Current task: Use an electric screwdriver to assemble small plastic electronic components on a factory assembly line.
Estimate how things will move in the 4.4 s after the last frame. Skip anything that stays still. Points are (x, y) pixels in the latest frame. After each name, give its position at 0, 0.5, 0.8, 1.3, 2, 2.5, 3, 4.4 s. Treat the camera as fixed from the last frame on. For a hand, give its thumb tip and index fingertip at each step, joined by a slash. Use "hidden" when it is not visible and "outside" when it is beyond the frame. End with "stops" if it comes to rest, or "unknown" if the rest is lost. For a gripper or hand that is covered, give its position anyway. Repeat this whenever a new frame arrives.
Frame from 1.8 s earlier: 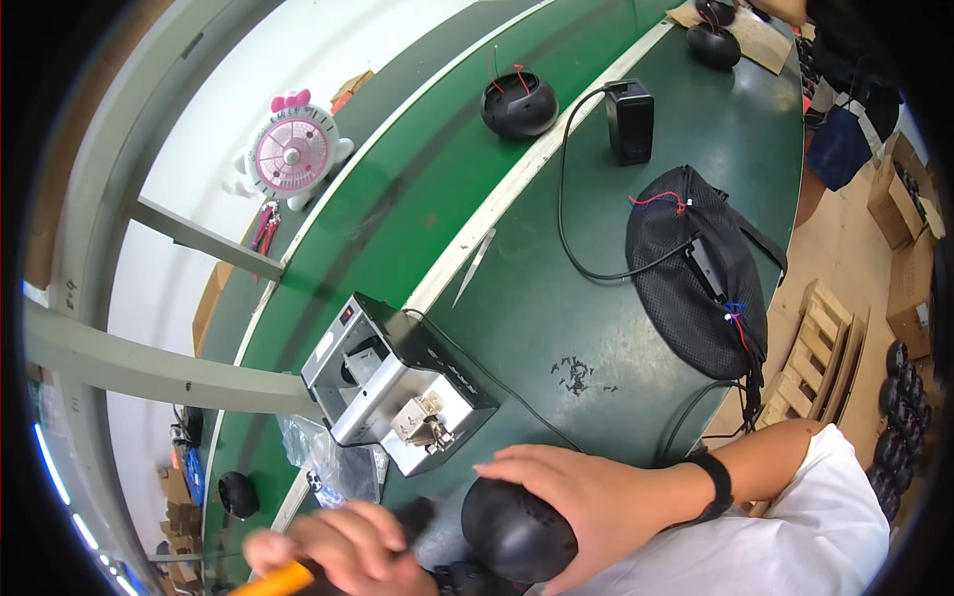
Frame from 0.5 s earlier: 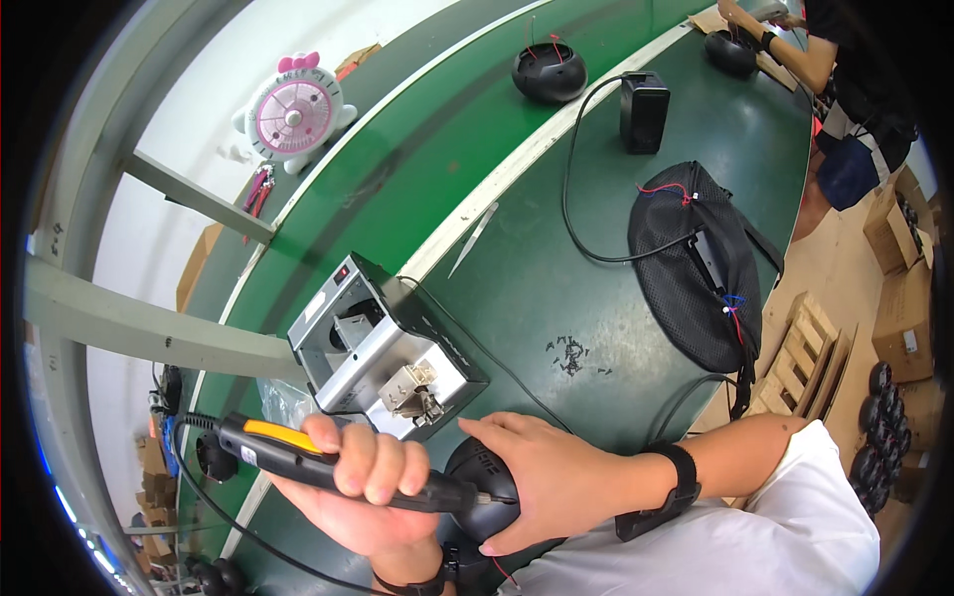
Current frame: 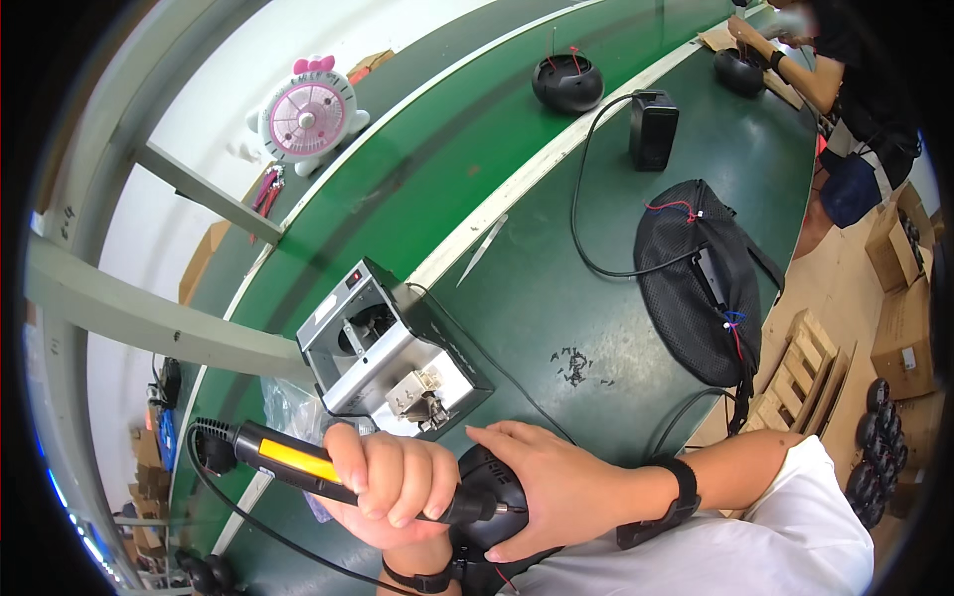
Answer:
black and orange electric screwdriver: (355, 477) (292, 389) (263, 456) (350, 458) (327, 540) (335, 553) (326, 547) (293, 559)
round black plastic housing: (492, 496) (513, 484) (514, 480) (509, 470) (534, 442) (562, 156) (462, 129) (484, 113)
left hand: (304, 450)/(347, 478) (207, 422)/(300, 363) (192, 429)/(240, 402) (270, 433)/(349, 435) (261, 510)/(341, 538) (314, 584)/(366, 516) (295, 562)/(321, 525) (288, 584)/(280, 542)
right hand: (493, 546)/(482, 428) (525, 540)/(492, 443) (526, 538)/(497, 436) (523, 538)/(496, 420) (542, 531)/(488, 427) (532, 139)/(505, 138) (417, 129)/(429, 110) (251, 460)/(228, 446)

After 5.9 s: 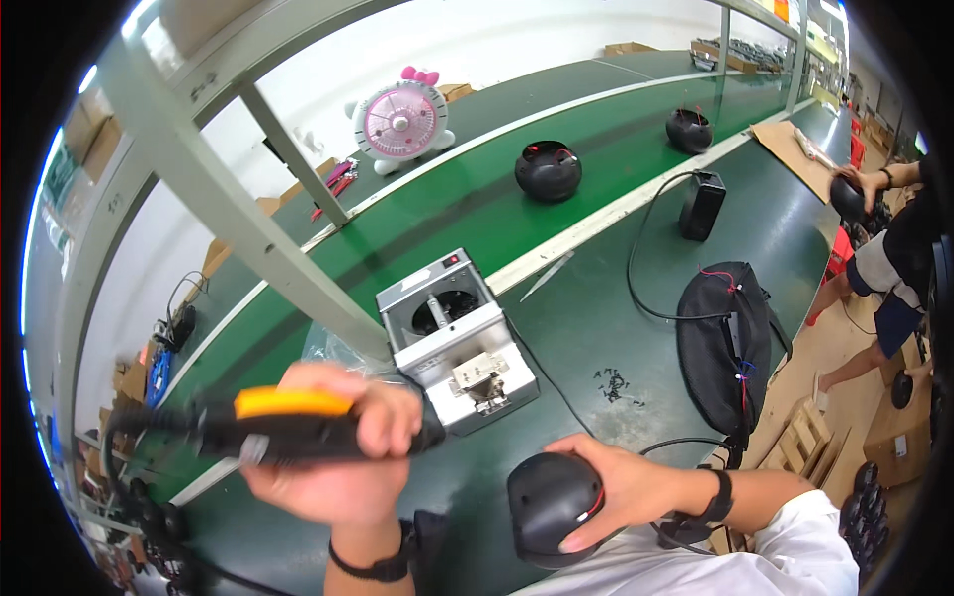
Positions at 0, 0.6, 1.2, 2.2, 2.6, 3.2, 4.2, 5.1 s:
black and orange electric screwdriver: (306, 426) (343, 465) (477, 481) (394, 372) (457, 424) (537, 448) (374, 367) (423, 429)
round black plastic housing: (555, 507) (548, 492) (529, 487) (515, 490) (511, 488) (503, 485) (541, 502) (521, 512)
left hand: (229, 444)/(332, 390) (240, 480)/(352, 418) (458, 591)/(489, 461) (302, 369)/(413, 343) (317, 487)/(494, 407) (576, 514)/(519, 518) (288, 328)/(391, 314) (349, 387)/(430, 408)
right hand: (566, 544)/(550, 458) (555, 521)/(532, 437) (521, 512)/(527, 440) (512, 516)/(515, 446) unknown

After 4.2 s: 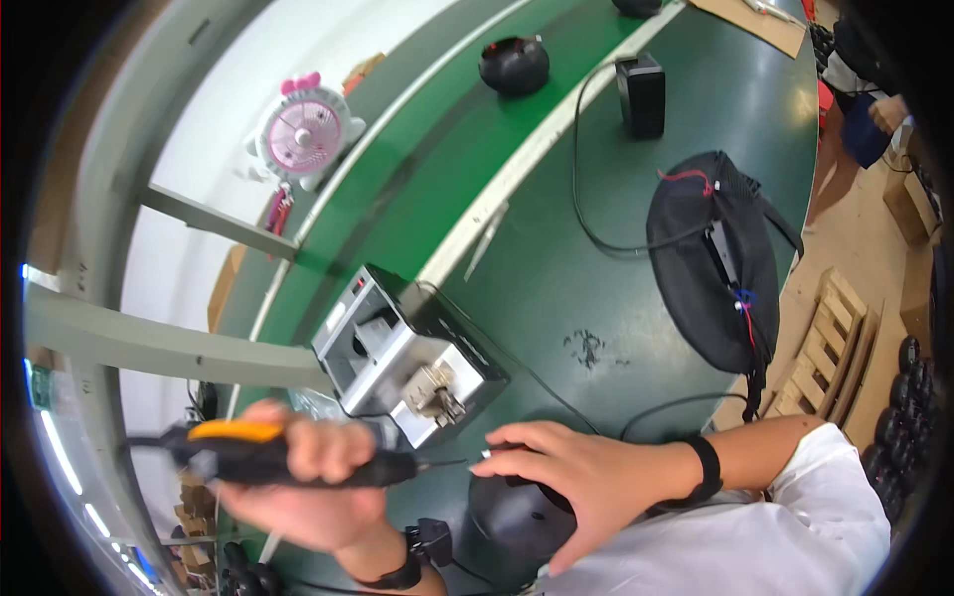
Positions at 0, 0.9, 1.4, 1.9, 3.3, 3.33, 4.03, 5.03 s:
black and orange electric screwdriver: (291, 457) (366, 482) (270, 490) (274, 478) (306, 530) (295, 539) (407, 501) (398, 527)
round black plastic housing: (522, 507) (514, 514) (526, 511) (546, 501) (624, 371) (622, 341) (459, 137) hidden
left hand: (217, 455)/(281, 408) (298, 463)/(360, 468) (210, 489)/(262, 459) (210, 460)/(259, 431) (286, 515)/(312, 516) (276, 535)/(297, 526) (436, 501)/(406, 482) outside
right hand: (553, 554)/(487, 464) (533, 554)/(469, 486) (547, 554)/(483, 477) (560, 560)/(498, 471) (588, 523)/(482, 449) (588, 491)/(473, 412) (384, 167)/(368, 126) outside/(450, 591)

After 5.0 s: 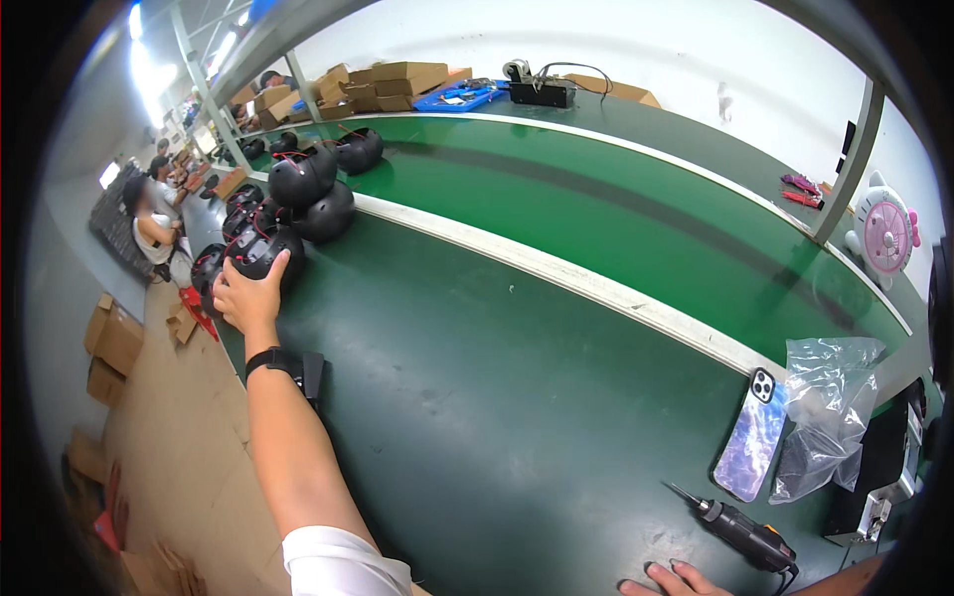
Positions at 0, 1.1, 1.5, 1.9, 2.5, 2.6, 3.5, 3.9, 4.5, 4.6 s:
round black plastic housing: (268, 253) (277, 265) (355, 374) hidden hidden hidden hidden hidden hidden hidden
left hand: (283, 258)/(226, 262) (299, 273)/(242, 273) (352, 362)/(310, 327) unknown

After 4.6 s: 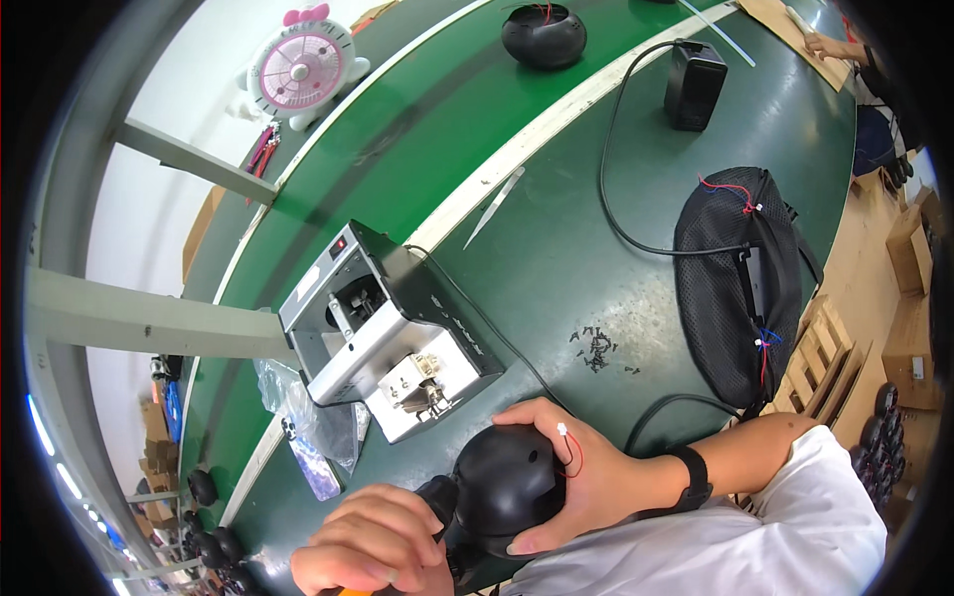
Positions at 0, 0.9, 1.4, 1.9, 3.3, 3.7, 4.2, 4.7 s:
black and orange electric screwdriver: (391, 548) (249, 491) (358, 565) (277, 533) (238, 486) (250, 501) (372, 580) (426, 564)
round black plastic housing: (508, 486) (500, 488) (488, 499) (487, 499) (492, 489) (492, 492) (488, 497) (485, 496)
left hand: outside/(385, 576) (176, 514)/(219, 449) outside unknown
right hand: (520, 548)/(503, 420) (509, 548)/(487, 427) (495, 560)/(480, 438) (496, 561)/(478, 439) (506, 553)/(483, 432) (505, 552)/(481, 431) (499, 556)/(476, 437) (498, 563)/(480, 441)

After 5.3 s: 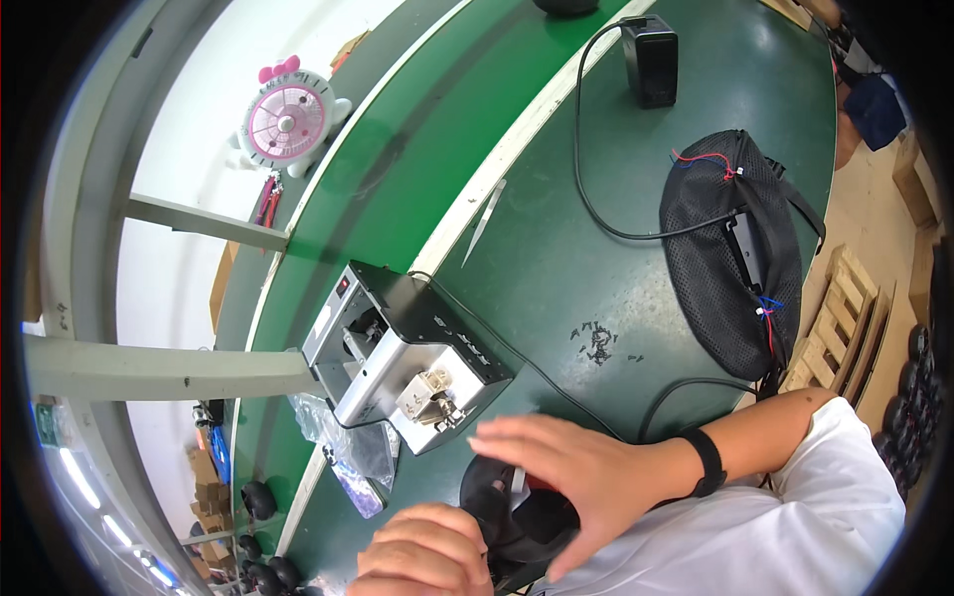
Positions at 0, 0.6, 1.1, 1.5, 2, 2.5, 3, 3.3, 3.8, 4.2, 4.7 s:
black and orange electric screwdriver: (455, 544) (407, 594) (309, 416) (290, 549) (351, 508) (304, 586) (291, 459) (308, 483) (307, 525) (307, 551) (309, 576)
round black plastic housing: (519, 504) (522, 508) (529, 499) (510, 494) (511, 498) (538, 508) (535, 494) (534, 491) (538, 490) stops
left hand: outside/(425, 593) outside/(410, 572) (228, 444)/(292, 374) (214, 537)/(245, 515) (282, 490)/(349, 496) (219, 580)/(282, 593) (222, 460)/(269, 419) (248, 468)/(279, 449) (310, 480)/(343, 513) (320, 483)/(349, 510) (283, 583)/(296, 558)
right hand: (544, 557)/(491, 440) (558, 553)/(485, 457) (567, 555)/(490, 466) (559, 538)/(463, 459) (546, 546)/(460, 467) (585, 549)/(481, 481) (572, 553)/(503, 470) (570, 545)/(499, 459) (532, 546)/(492, 463) (519, 539)/(470, 467) (581, 520)/(491, 453)

